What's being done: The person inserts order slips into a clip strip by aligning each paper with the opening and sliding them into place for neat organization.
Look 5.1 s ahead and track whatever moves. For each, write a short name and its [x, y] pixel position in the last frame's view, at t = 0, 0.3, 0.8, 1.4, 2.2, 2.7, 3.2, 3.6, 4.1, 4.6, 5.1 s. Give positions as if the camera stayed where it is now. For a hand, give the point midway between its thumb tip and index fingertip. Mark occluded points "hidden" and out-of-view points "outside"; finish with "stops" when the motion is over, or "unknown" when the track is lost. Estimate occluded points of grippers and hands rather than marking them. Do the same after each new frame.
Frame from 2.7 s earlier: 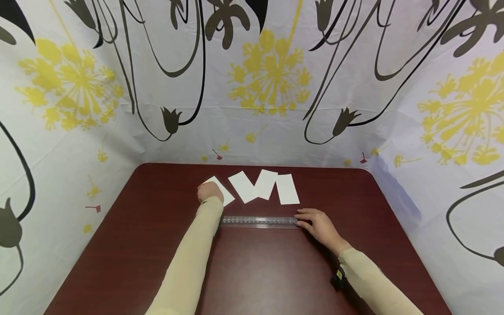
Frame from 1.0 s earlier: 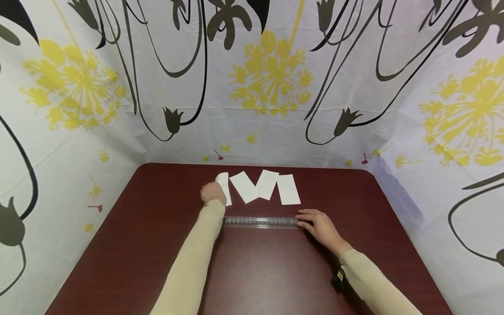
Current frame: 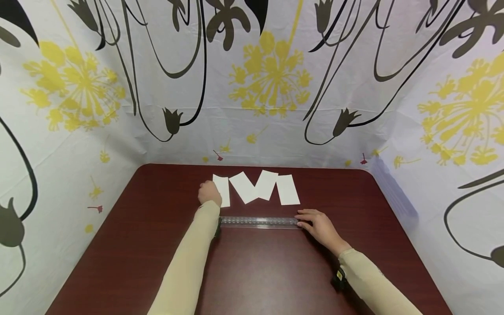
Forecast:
white paper order slip: [221, 192] [221, 191] [220, 188] [219, 187] [212, 191] [207, 195] [207, 201] [204, 210] [200, 221] [198, 226] [197, 233]
left hand: [215, 189] [215, 191] [212, 187] [212, 187] [207, 191] [201, 195] [201, 202] [198, 210] [193, 221] [190, 226] [189, 233]

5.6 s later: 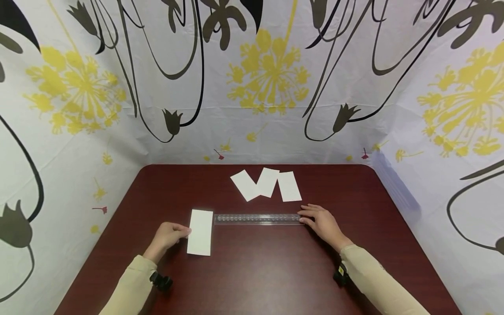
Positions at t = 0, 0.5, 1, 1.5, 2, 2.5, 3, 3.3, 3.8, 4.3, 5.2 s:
white paper order slip: [200, 232] [200, 233] [201, 230] [204, 229] [206, 228] [207, 228] [209, 229] [209, 229] stops
left hand: [193, 232] [193, 232] [194, 230] [198, 229] [199, 229] [201, 228] [202, 228] [203, 228] [205, 228] [207, 228] [223, 222]

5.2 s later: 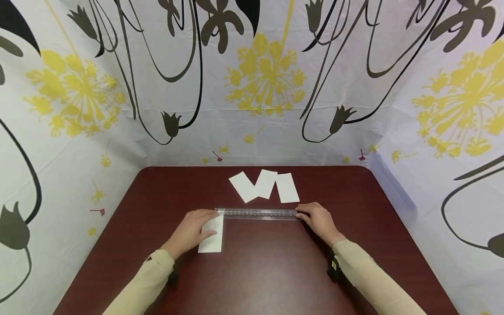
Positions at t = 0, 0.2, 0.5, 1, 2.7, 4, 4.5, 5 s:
white paper order slip: [211, 232] [212, 231] [212, 231] [212, 231] [218, 231] [227, 232] [229, 232] [232, 232]
left hand: [221, 223] [224, 234] [223, 238] [223, 240] [229, 241] [238, 241] [240, 241] [243, 241]

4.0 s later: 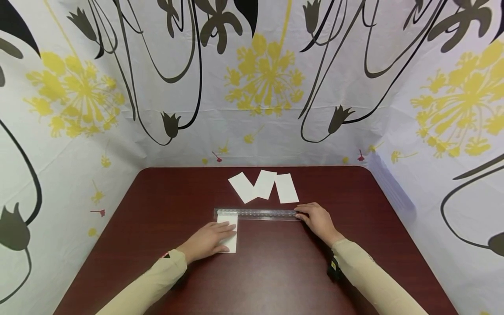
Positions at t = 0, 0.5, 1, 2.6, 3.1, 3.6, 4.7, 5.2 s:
white paper order slip: [227, 232] [229, 232] [232, 232] [240, 232] [242, 232] [243, 232] [250, 231] [253, 232]
left hand: [237, 241] [239, 241] [243, 241] [251, 241] [252, 241] [254, 241] [261, 241] [264, 242]

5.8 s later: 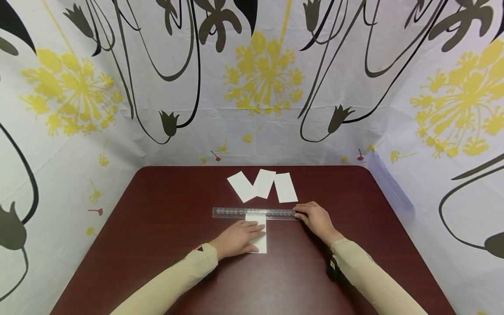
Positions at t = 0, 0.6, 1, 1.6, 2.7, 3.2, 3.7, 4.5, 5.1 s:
white paper order slip: [256, 232] [259, 232] [261, 231] [265, 232] [270, 232] hidden hidden [274, 232] [278, 232]

